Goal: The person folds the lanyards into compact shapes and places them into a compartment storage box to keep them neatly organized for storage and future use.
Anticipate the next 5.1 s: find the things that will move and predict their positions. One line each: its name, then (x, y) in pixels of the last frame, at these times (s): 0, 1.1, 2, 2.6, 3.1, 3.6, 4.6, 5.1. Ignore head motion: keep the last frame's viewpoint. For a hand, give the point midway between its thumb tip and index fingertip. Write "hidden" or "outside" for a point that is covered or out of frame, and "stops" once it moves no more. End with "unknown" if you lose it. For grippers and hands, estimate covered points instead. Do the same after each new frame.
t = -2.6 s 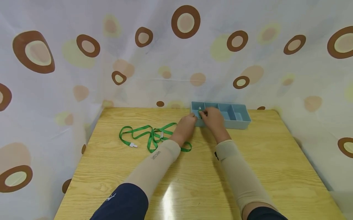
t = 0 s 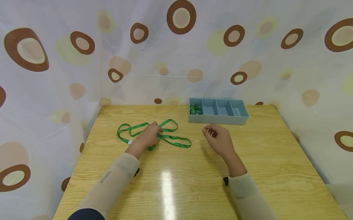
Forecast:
green lanyard with white clip: (171, 135) (180, 132) (175, 146) (174, 145) (178, 139) hidden hidden hidden
left hand: (165, 133) (183, 128) (192, 126) (189, 122) (186, 119) (183, 115) (185, 118) (178, 110)
right hand: (205, 130) (189, 128) (190, 128) (190, 130) (190, 133) (194, 131) (195, 133) (198, 136)

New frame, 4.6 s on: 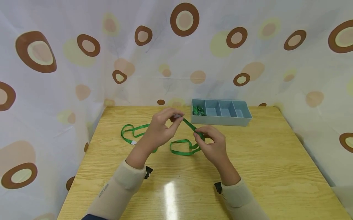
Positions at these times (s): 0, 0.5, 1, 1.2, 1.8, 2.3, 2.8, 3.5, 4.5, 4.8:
green lanyard with white clip: (191, 137) (194, 134) (196, 131) (199, 130) (193, 124) (190, 122) (189, 124) (191, 125) (189, 130) (191, 130)
left hand: (188, 119) (182, 111) (174, 107) (171, 106) (162, 103) (154, 101) (149, 100) (144, 100) (140, 101) (142, 103)
right hand: (198, 134) (201, 137) (208, 139) (211, 139) (223, 140) (232, 140) (243, 139) (251, 145) (250, 146) (253, 142)

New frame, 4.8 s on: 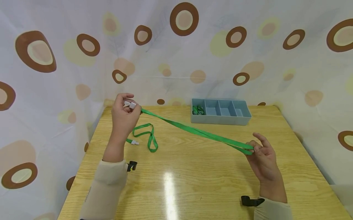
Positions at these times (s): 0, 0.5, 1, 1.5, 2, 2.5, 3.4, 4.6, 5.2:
green lanyard with white clip: (191, 130) (160, 138) (180, 141) (196, 146) (195, 144) (193, 144) (190, 146) (193, 141) (197, 129)
left hand: (142, 102) (162, 104) (190, 113) (186, 113) (183, 111) (183, 111) (185, 114) (182, 114) (173, 110)
right hand: (253, 141) (222, 142) (190, 130) (195, 129) (195, 132) (192, 133) (188, 128) (192, 130) (208, 129)

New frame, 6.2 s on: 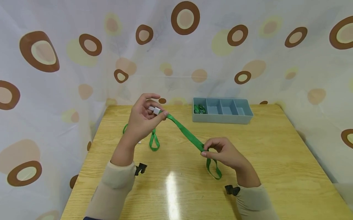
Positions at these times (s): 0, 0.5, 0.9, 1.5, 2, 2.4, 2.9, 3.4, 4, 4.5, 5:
green lanyard with white clip: (195, 141) (197, 136) (195, 129) (196, 124) (198, 123) (200, 125) (197, 134) (192, 141) (187, 144) (185, 141) (183, 141)
left hand: (168, 107) (165, 104) (155, 100) (147, 100) (145, 100) (150, 105) (160, 116) (168, 118) (180, 124) (187, 126) (189, 127)

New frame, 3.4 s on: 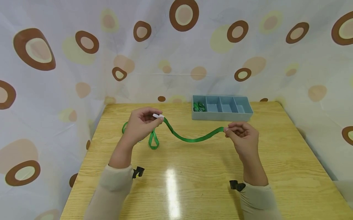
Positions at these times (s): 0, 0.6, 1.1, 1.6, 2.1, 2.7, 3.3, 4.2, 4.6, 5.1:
green lanyard with white clip: (191, 139) (186, 143) (184, 140) (182, 140) (180, 137) (181, 139) (183, 140) (182, 134) (182, 134) (177, 123)
left hand: (167, 117) (179, 123) (186, 125) (188, 125) (187, 125) (187, 123) (189, 124) (184, 118) (176, 112) (160, 105)
right hand: (229, 127) (207, 126) (196, 129) (191, 129) (190, 130) (189, 129) (190, 129) (188, 129) (186, 135) (197, 134)

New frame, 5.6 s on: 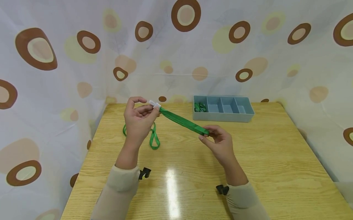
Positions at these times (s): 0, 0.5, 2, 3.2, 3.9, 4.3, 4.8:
green lanyard with white clip: (181, 121) (185, 121) (186, 126) (188, 136) stops
left hand: (158, 106) (157, 106) (165, 109) (191, 125) stops
right hand: (205, 133) (214, 133) (216, 132) (197, 130) stops

